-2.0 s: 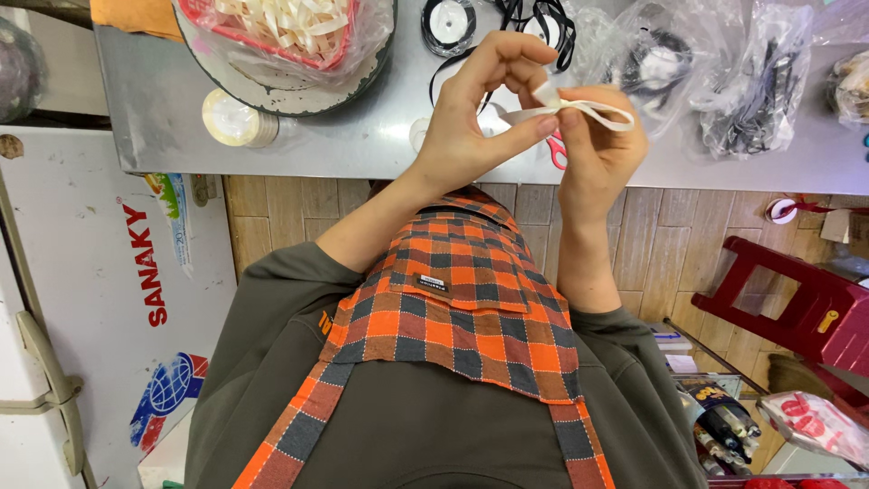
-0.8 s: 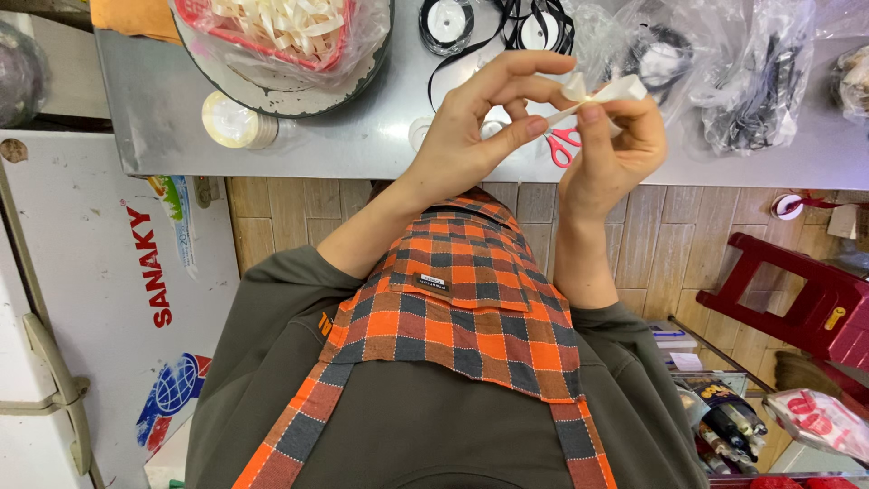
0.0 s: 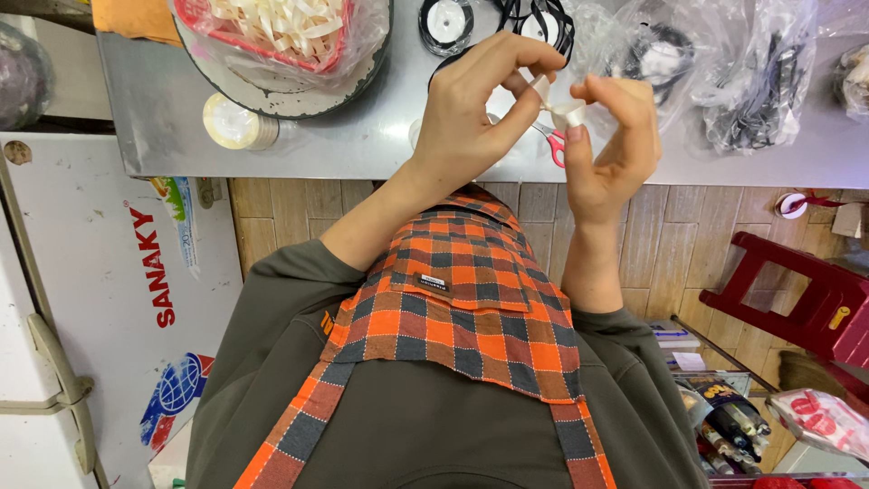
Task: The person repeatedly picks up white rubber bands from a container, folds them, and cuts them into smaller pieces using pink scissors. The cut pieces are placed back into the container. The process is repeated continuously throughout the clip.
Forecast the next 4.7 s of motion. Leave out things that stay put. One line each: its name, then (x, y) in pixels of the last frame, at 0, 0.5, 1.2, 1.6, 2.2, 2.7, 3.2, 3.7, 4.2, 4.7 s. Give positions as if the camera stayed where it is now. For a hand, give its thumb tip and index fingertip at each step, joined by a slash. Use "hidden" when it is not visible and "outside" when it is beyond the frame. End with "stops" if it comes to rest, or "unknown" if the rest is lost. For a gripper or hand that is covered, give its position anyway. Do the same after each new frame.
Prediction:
cream ribbon bow: (551, 109) (564, 114) (559, 119) (558, 114) (566, 126) (552, 113) (547, 107) (544, 115) (542, 110) (543, 126)
left hand: (533, 90)/(549, 64) (548, 92)/(562, 78) (536, 107)/(540, 92) (531, 136)/(528, 78) (525, 145)/(512, 83) (538, 101)/(548, 85) (522, 91)/(521, 91) (523, 98)/(509, 96) (521, 103)/(509, 86) (520, 105)/(504, 69)
right hand: (570, 117)/(592, 81) (587, 101)/(589, 92) (577, 98)/(585, 90) (595, 105)/(616, 122) (605, 95)/(651, 118) (570, 97)/(577, 89) (567, 95)/(604, 103) (578, 105)/(611, 129) (575, 110)/(596, 137) (559, 147)/(562, 105)

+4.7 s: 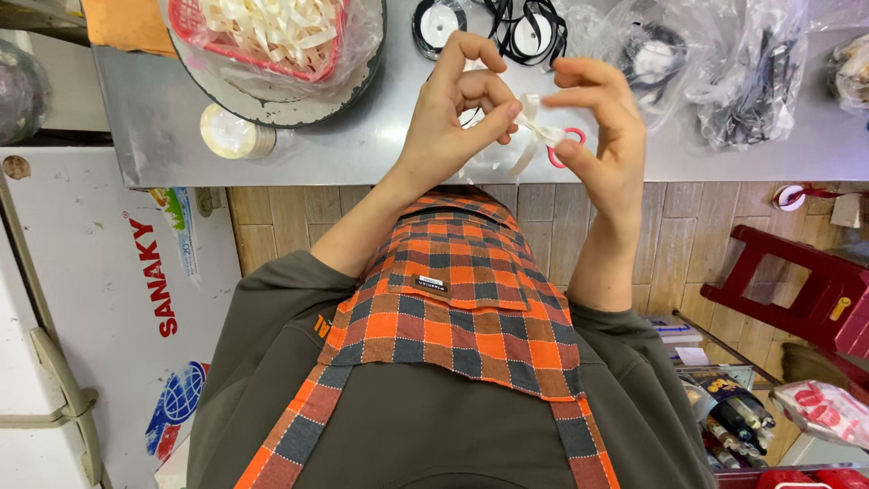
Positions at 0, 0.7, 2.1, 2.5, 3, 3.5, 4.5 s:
cream ribbon bow: (534, 126) (540, 88) (541, 61) (475, 24) hidden hidden hidden
pink-handled scissors: (561, 145) (561, 145) (549, 157) (532, 147) (522, 141) (511, 171) (511, 171)
cream ribbon strip: hidden hidden hidden (267, 151) (267, 151) (267, 151) (447, 130)
left hand: (511, 106)/(494, 71) (526, 135)/(500, 94) (524, 132)/(546, 78) (473, 90)/(468, 31) (299, 47)/(232, 15) (227, 66)/(177, 45) (481, 116)/(477, 128)
right hand: (550, 147)/(552, 105) (562, 116)/(571, 95) (543, 200)/(536, 158) (533, 184)/(534, 149) (541, 154)/(552, 131) (495, 137)/(504, 107) (515, 117)/(523, 101)

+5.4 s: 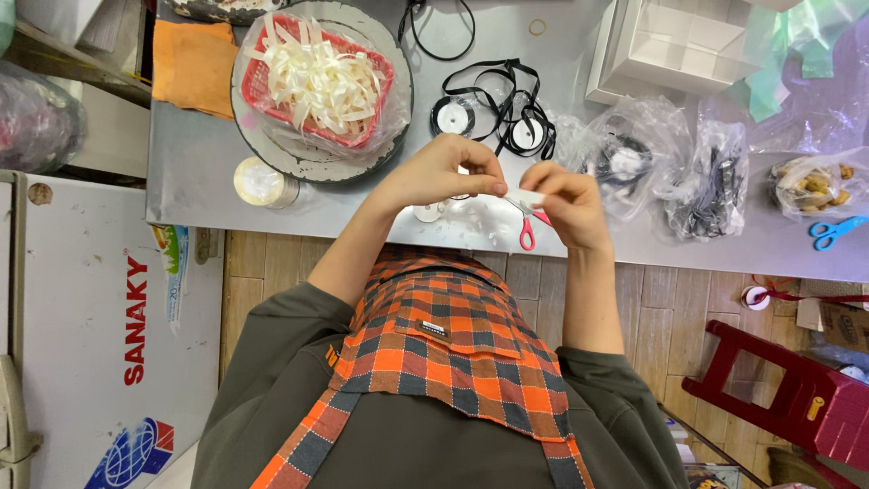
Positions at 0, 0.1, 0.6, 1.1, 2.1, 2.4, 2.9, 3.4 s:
cream ribbon strip: (524, 198) (544, 196) (561, 176) (564, 163) (562, 179) (563, 177) (556, 177) (556, 175)
left hand: (502, 192)/(498, 190) (503, 188)/(501, 188) (513, 167)/(519, 174) (544, 175)/(555, 165) (544, 201)/(553, 183) (542, 207)/(553, 183) (525, 196)/(542, 176) (531, 180)/(513, 150)
right hand: (540, 204)/(535, 204) (585, 203)/(570, 207) (619, 193)/(597, 197) (581, 185)/(573, 172) (557, 176)/(546, 176) (552, 187)/(546, 178) (533, 187)/(532, 176) (534, 193)/(550, 182)

